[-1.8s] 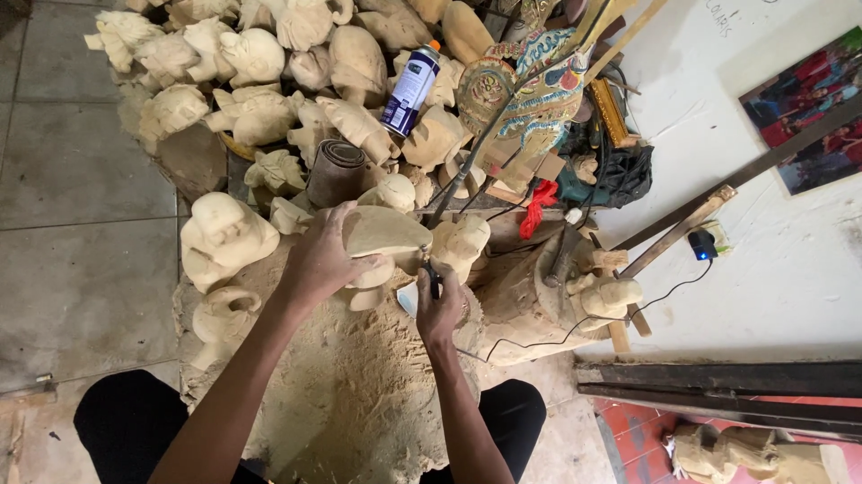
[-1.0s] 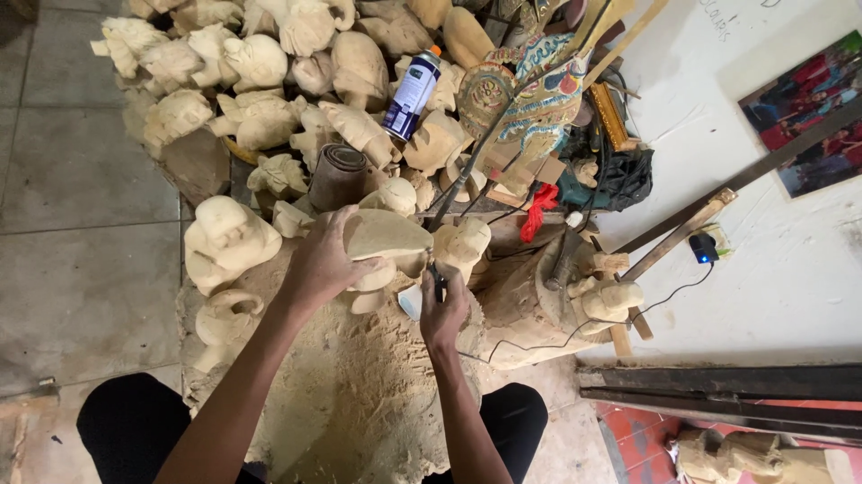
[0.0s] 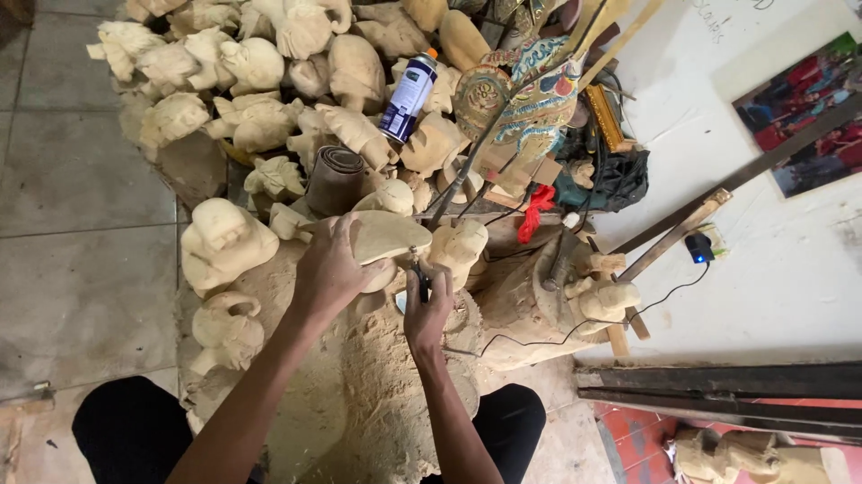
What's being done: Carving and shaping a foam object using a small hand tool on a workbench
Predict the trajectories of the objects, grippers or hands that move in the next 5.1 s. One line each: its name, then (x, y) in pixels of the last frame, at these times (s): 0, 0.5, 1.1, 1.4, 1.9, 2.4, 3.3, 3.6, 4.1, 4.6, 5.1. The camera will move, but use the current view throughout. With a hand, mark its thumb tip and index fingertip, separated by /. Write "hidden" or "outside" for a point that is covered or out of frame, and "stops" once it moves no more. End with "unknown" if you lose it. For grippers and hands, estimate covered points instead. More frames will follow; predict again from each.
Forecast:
black corded rotary carving tool: (422, 282) (416, 282) (420, 284) (409, 285) (413, 283) (415, 282) (439, 275) (426, 279) (437, 269) (417, 285) (410, 287)
right hand: (410, 273)/(416, 267) (404, 273)/(411, 265) (411, 271)/(417, 264) (397, 275)/(405, 265) (404, 274)/(411, 268) (404, 272)/(410, 268) (416, 293)/(427, 263) (410, 305)/(422, 264) (405, 291)/(455, 240) (402, 298)/(413, 275) (399, 296)/(413, 274)

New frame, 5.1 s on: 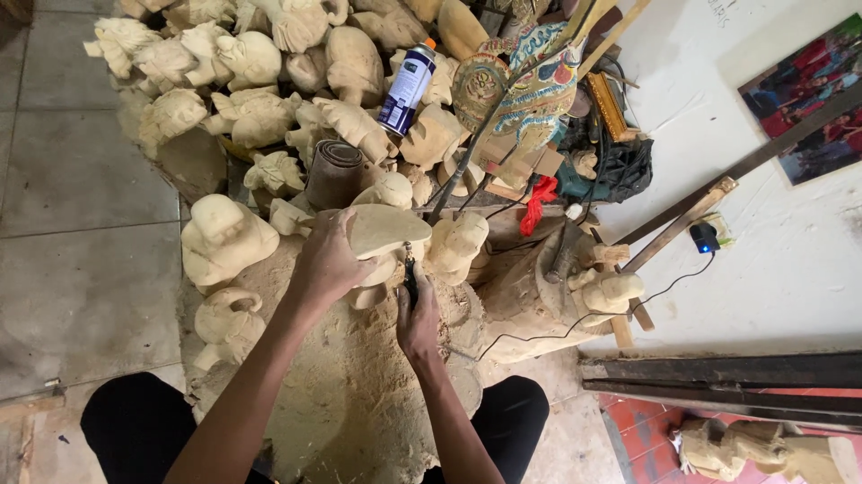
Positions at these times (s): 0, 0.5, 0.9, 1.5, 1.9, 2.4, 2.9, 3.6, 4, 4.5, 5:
right hand: (400, 289)/(413, 268) (394, 289)/(405, 269) (407, 283)/(421, 261) (413, 285)/(425, 267) (395, 290)/(401, 276) (393, 290)/(396, 283) (403, 285)/(409, 277) (407, 287)/(413, 273) (405, 282)/(416, 260) (410, 277)/(421, 257) (411, 274)/(426, 256)

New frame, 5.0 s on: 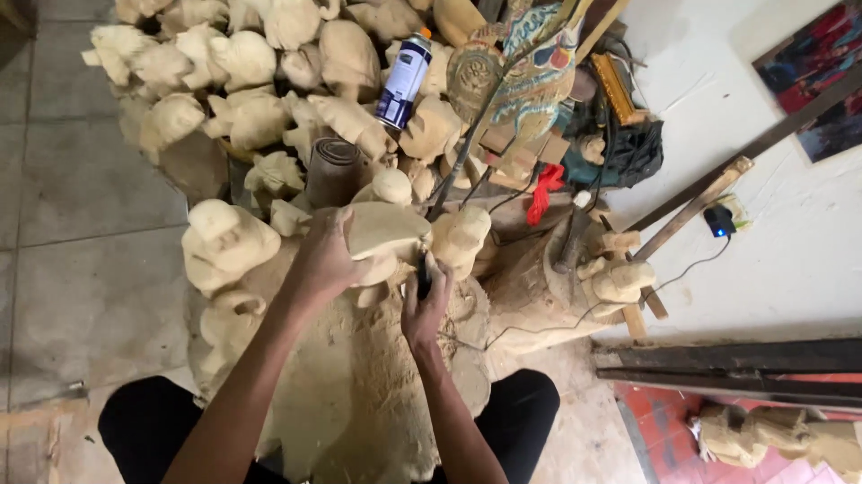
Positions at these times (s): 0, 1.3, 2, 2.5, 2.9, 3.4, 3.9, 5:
black corded rotary carving tool: (423, 276) (414, 283) (409, 286) (411, 285) (428, 277) (426, 278) (403, 287) (395, 288)
left hand: (376, 262)/(350, 209) (374, 268)/(349, 214) (375, 266)/(348, 213) (373, 264)/(348, 213) (376, 268)/(349, 215) (374, 267)/(349, 213) (380, 264)/(350, 210) (370, 282)/(351, 215)
right hand: (412, 274)/(426, 255) (404, 285)/(414, 266) (399, 289)/(408, 269) (402, 285)/(412, 265) (420, 279)/(433, 259) (417, 279)/(432, 259) (396, 287)/(403, 266) (387, 292)/(388, 279)

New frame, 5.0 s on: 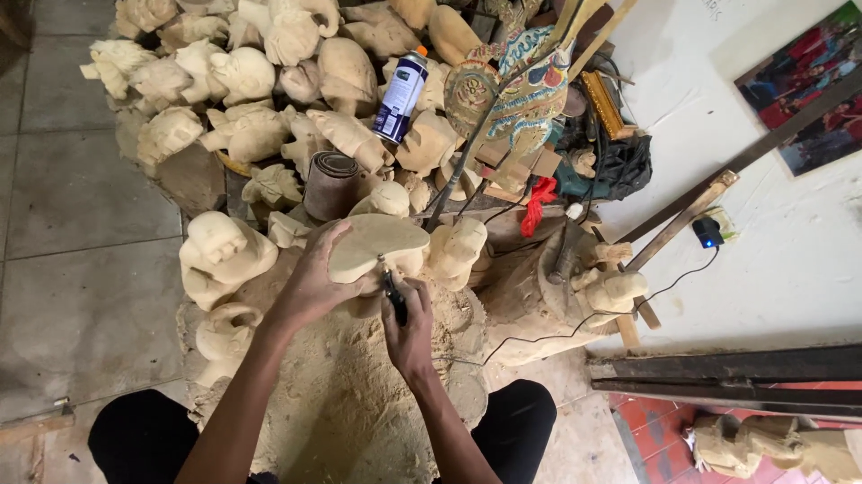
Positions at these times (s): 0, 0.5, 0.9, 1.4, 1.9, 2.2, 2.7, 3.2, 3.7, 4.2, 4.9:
pale carved puppet head with a flat top: (376, 251) (377, 252) (378, 252) (377, 252) (378, 252) (380, 253) (378, 256) (385, 259) (365, 268) (363, 263) (364, 253)
black corded rotary carving tool: (395, 296) (396, 296) (396, 297) (407, 293) (383, 307) (386, 308) (398, 301) (408, 303) (405, 299) (410, 283) (416, 281)
left hand: (370, 289)/(352, 223) (370, 287)/(348, 221) (369, 291)/(347, 225) (372, 292)/(350, 221) (363, 297)/(347, 223) (364, 298)/(347, 223) (376, 296)/(357, 239) (382, 304)/(377, 258) (367, 295)/(354, 252) (364, 287)/(348, 245) (372, 271)/(359, 235)
right hand: (386, 299)/(388, 287) (388, 302)/(391, 289) (386, 306)/(389, 293) (398, 300)/(399, 288) (372, 314)/(372, 293) (377, 314)/(379, 299) (388, 312)/(392, 297) (403, 310)/(405, 289) (399, 305)/(402, 279) (404, 287)/(404, 270) (408, 285)/(407, 271)

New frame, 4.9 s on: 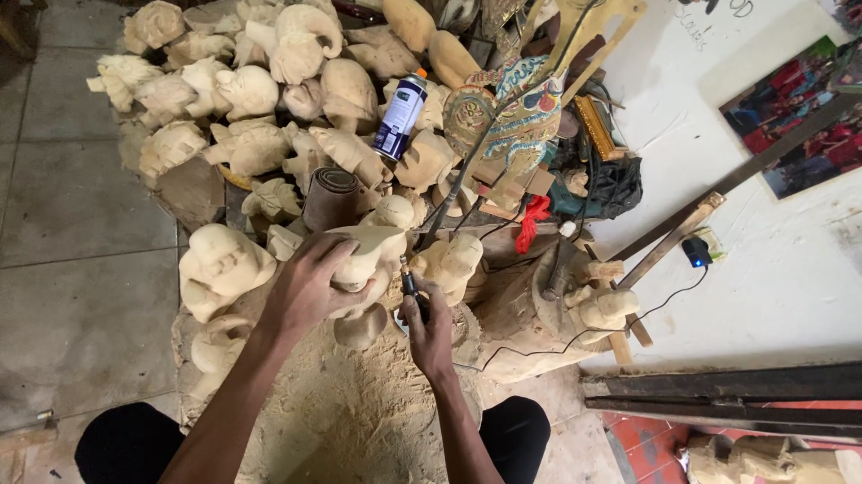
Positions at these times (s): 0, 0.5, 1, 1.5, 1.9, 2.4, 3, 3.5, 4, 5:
pale carved puppet head with a flat top: (362, 266) (377, 240) (373, 238) (373, 250) (369, 257) stops
right hand: (404, 298)/(403, 285) (421, 292)/(423, 271) (392, 294)/(391, 272) (395, 285)/(394, 272) (395, 294)/(393, 285) (396, 292)/(394, 283) (397, 297)/(393, 288) (397, 288)/(394, 283) (401, 285)/(397, 284) (393, 295)/(387, 286)

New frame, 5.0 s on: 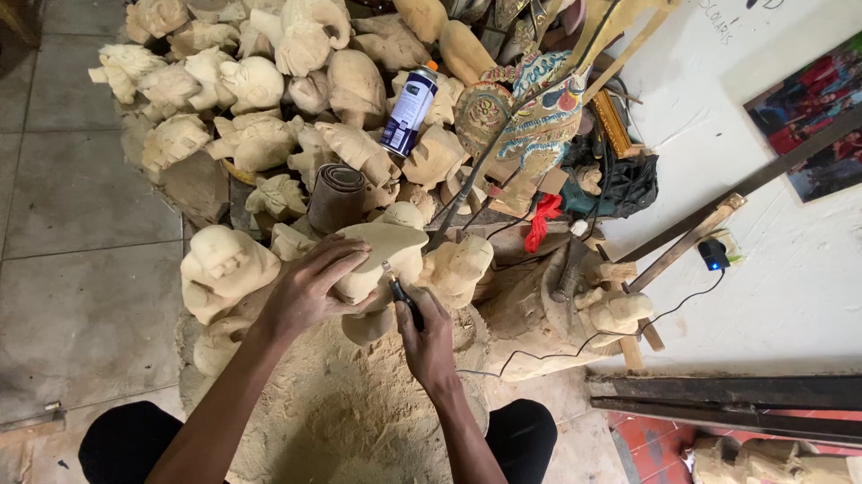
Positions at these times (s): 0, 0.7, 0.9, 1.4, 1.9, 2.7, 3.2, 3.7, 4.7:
pale carved puppet head with a flat top: (373, 266) (373, 266) (374, 265) (373, 267) (374, 269) (372, 268) (371, 269) (375, 270) (371, 286)
black corded rotary carving tool: (403, 298) (401, 305) (396, 309) (408, 295) (428, 280) (401, 303) (427, 286) (428, 296) (439, 308)
left hand: (368, 293)/(362, 257) (371, 293)/(365, 258) (369, 295)/(365, 258) (373, 293)/(367, 258) (371, 300)/(367, 257) (369, 296)/(365, 259) (367, 305)/(364, 259) (364, 310)/(365, 270) (366, 323)/(335, 245)
right hand: (400, 304)/(393, 294) (395, 309)/(391, 301) (388, 314)/(383, 305) (401, 301)/(401, 290) (423, 282)/(421, 267) (395, 306)/(391, 300) (419, 291)/(420, 275) (423, 298)/(419, 282) (443, 292)/(440, 270)

